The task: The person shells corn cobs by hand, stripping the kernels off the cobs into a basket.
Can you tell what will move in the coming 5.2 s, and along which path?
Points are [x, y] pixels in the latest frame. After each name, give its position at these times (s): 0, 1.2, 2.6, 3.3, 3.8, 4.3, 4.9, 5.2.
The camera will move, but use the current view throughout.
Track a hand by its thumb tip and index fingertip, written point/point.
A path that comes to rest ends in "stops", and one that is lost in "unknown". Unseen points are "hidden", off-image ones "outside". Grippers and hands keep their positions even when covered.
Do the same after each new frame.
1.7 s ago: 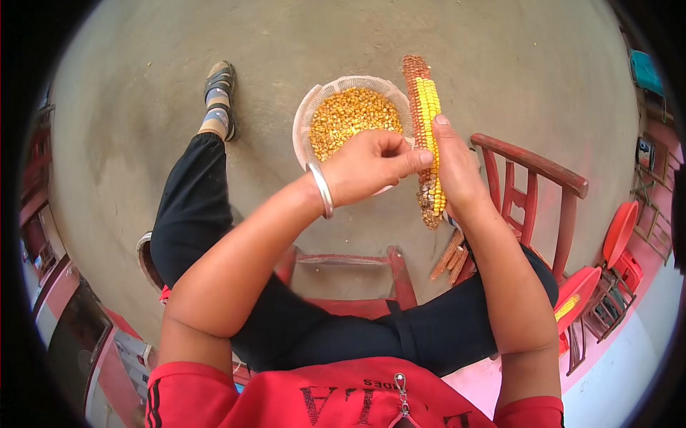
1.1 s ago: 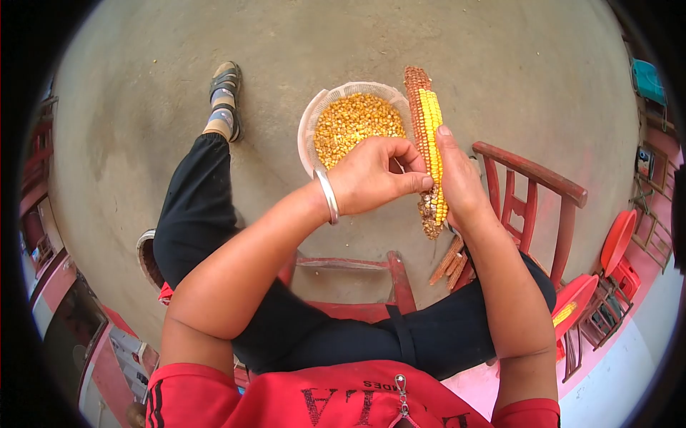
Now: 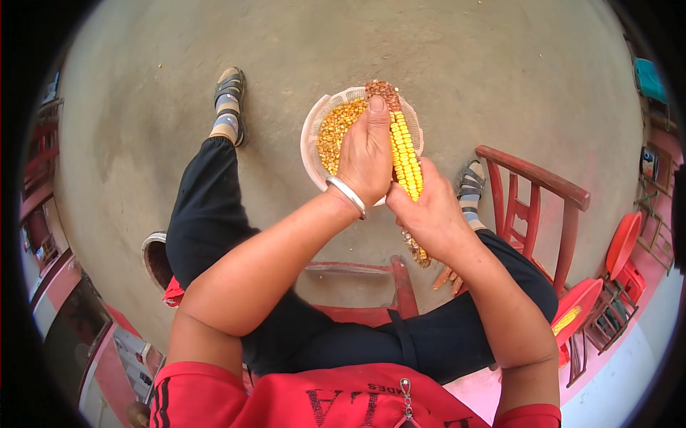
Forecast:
partly shelled corn cob: [401, 169] [424, 161] [439, 155] [439, 150] [445, 152] [447, 151] [439, 154] [431, 156]
left hand: [378, 97]/[402, 130] [405, 113]/[421, 120] [448, 137]/[447, 126] [424, 125]/[434, 109] [454, 142]/[456, 121] [463, 153]/[458, 117] [448, 167]/[453, 129] [433, 172]/[447, 131]
right hand: [392, 186]/[404, 177] [407, 181]/[415, 168] [425, 172]/[432, 163] [440, 146]/[431, 157] [471, 134]/[436, 157] [473, 130]/[437, 152] [458, 140]/[428, 160] [450, 140]/[424, 160]

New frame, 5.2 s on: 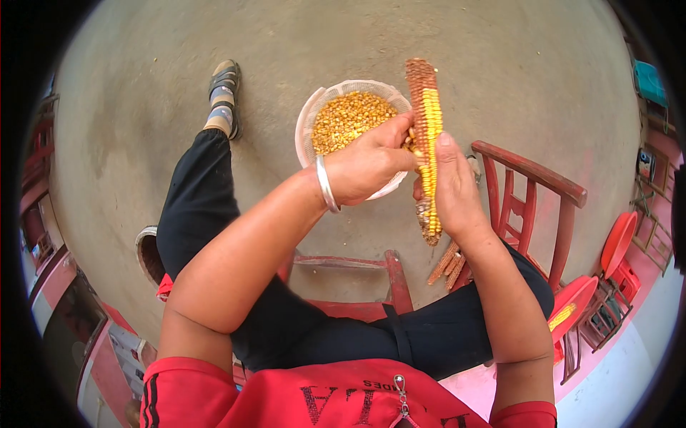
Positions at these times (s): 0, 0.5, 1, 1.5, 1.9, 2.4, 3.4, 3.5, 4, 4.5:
partly shelled corn cob: [428, 149] [429, 150] [429, 148] [426, 149] [426, 148] [376, 136] [412, 144] [413, 145] [400, 140] [384, 139]
left hand: [429, 165]/[444, 123] [440, 167]/[437, 146] [434, 169]/[440, 147] [422, 186]/[433, 148] [386, 153]/[381, 129] [391, 110]/[398, 127] [425, 139]/[420, 142] [426, 141]/[421, 144] [414, 134]/[409, 136] [402, 124]/[399, 128]
right hand: [447, 132]/[421, 153] [451, 127]/[417, 150] [448, 126]/[418, 151] [445, 126]/[417, 149] [440, 128]/[417, 151] [422, 154]/[413, 159] [424, 194]/[427, 189] [403, 193]/[406, 188] [387, 191]/[386, 189] [414, 188]/[419, 186]

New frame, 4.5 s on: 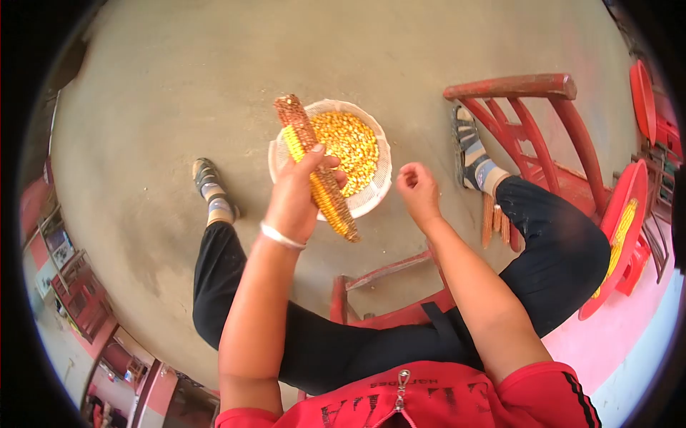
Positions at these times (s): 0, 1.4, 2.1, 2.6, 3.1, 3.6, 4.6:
partly shelled corn cob: [315, 169] [323, 213] [331, 204] [325, 207] [332, 195] [329, 201] hidden
left hand: [318, 147]/[325, 148] [266, 190]/[297, 190] [289, 182]/[316, 184] [275, 192]/[300, 184] [288, 177]/[319, 173] [294, 196]/[309, 183] [316, 189]/[323, 166]
right hand: [401, 177]/[405, 173] [346, 247]/[350, 223] [350, 236]/[356, 213] [339, 243]/[348, 223] [351, 220]/[354, 199] [336, 238]/[351, 215] unknown

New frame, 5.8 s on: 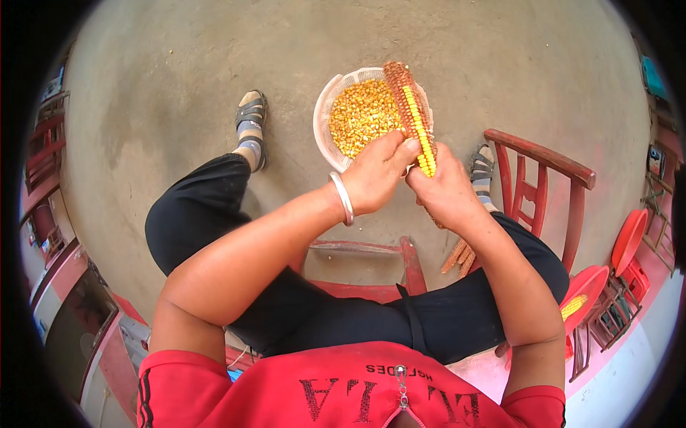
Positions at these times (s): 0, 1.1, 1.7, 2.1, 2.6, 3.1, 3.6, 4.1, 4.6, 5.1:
partly shelled corn cob: [418, 139] [417, 139] [415, 143] [418, 146] [418, 148] [413, 160] [457, 139] [468, 133] [465, 142] [457, 138]
left hand: [415, 142]/[410, 159] [420, 159]/[424, 156] [414, 152]/[420, 157] [401, 144]/[408, 153] [396, 152]/[386, 155] [389, 164]/[380, 156] [447, 156]/[427, 160] [456, 157]/[445, 154] [446, 146]/[437, 164] [451, 144]/[433, 156]
right hand: [408, 167]/[418, 158] [403, 174]/[423, 155] [400, 175]/[421, 157] [412, 178]/[418, 164] [418, 179]/[424, 164] [456, 162]/[468, 132] [485, 104]/[451, 112] [497, 87]/[462, 96] [491, 96]/[460, 110] [474, 95]/[444, 102]

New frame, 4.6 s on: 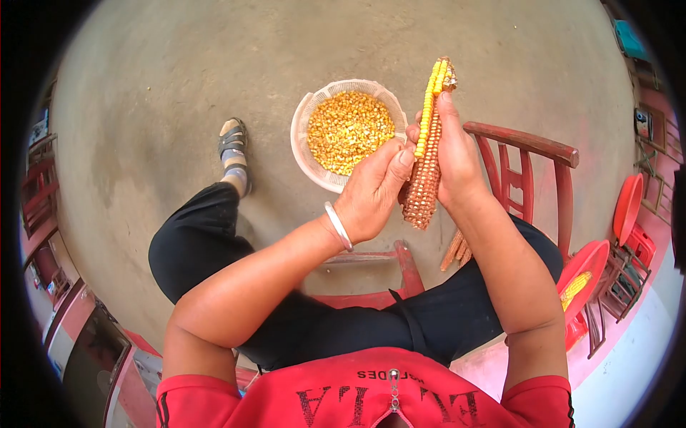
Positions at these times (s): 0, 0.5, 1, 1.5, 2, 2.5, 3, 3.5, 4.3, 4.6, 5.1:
partly shelled corn cob: [430, 144] [420, 143] [419, 147] [414, 142] [416, 144] [421, 144] [422, 143] [425, 149] [424, 143] [419, 143] [416, 137]
left hand: [408, 154]/[405, 171] [413, 151]/[400, 164] [406, 156]/[402, 167] [366, 152]/[368, 146] [408, 155]/[391, 163] [412, 158]/[409, 156] [416, 148]/[406, 156] [418, 154]/[413, 155] [418, 145]/[414, 148] [413, 149]/[408, 152] [408, 134]/[403, 145]
right hand: [449, 94]/[421, 114] [430, 97]/[403, 109] [437, 95]/[406, 114] [431, 93]/[406, 105] [425, 97]/[402, 109] [432, 98]/[402, 116] [432, 100]/[409, 116] [440, 99]/[408, 120] [432, 100]/[408, 118] [427, 98]/[403, 112] [427, 99]/[405, 119]

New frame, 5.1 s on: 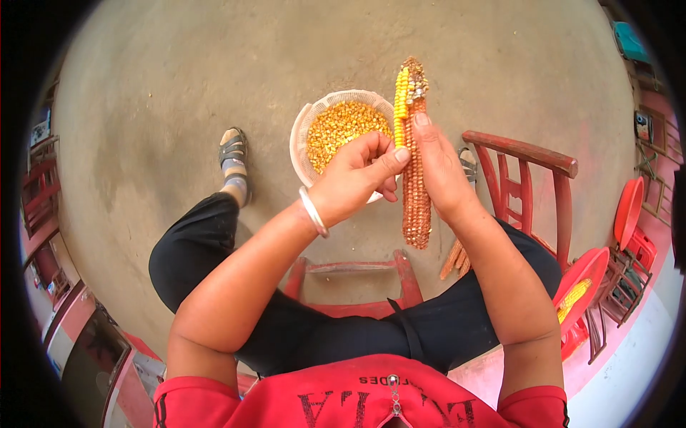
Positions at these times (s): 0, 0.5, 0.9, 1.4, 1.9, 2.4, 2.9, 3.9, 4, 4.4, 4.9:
partly shelled corn cob: [413, 153] [399, 144] [399, 154] [386, 159] [386, 176] [382, 190] [393, 187] [382, 195] [373, 200] stops
left hand: [404, 151]/[400, 161] [392, 146]/[381, 149] [390, 151]/[387, 156] [383, 136]/[369, 145] [380, 151]/[367, 159] [365, 157]/[366, 167] [351, 166]/[358, 176] [345, 140]/[356, 167] [354, 145]/[356, 179] [348, 143]/[357, 166] [345, 143]/[364, 162]
right hand: [423, 114]/[401, 134] [418, 132]/[382, 156] [417, 138]/[383, 172] [402, 145]/[375, 179] [403, 159]/[372, 199] [394, 169]/[369, 206] [402, 166]/[378, 191] [389, 174]/[368, 202] [382, 177]/[361, 206] [376, 179]/[355, 214] [381, 184]/[357, 217]

